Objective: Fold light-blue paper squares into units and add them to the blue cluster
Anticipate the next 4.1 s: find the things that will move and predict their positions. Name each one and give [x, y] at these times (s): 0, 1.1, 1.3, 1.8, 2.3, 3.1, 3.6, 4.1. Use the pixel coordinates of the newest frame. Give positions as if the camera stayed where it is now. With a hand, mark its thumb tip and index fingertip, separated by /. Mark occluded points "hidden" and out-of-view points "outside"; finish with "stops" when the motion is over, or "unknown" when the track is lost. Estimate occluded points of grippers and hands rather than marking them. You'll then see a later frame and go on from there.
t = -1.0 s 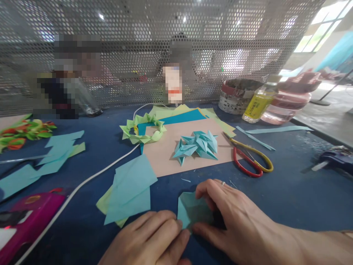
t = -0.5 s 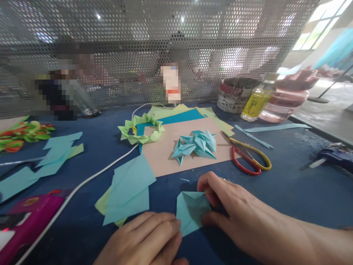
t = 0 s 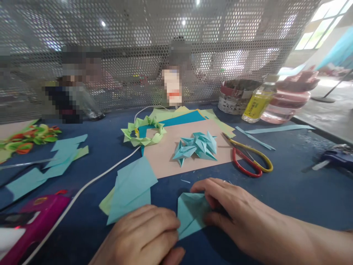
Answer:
light-blue folded paper square: [192, 213] [193, 223] [193, 227] [195, 232] [194, 218] [191, 215] [190, 218] [188, 214]
right hand: [214, 211]/[195, 198] [208, 214]/[198, 208] [210, 213]/[203, 213] [210, 214]/[205, 217] [202, 236]/[205, 230] [203, 222]/[211, 233] [206, 224]/[211, 231] [205, 224]/[212, 229]

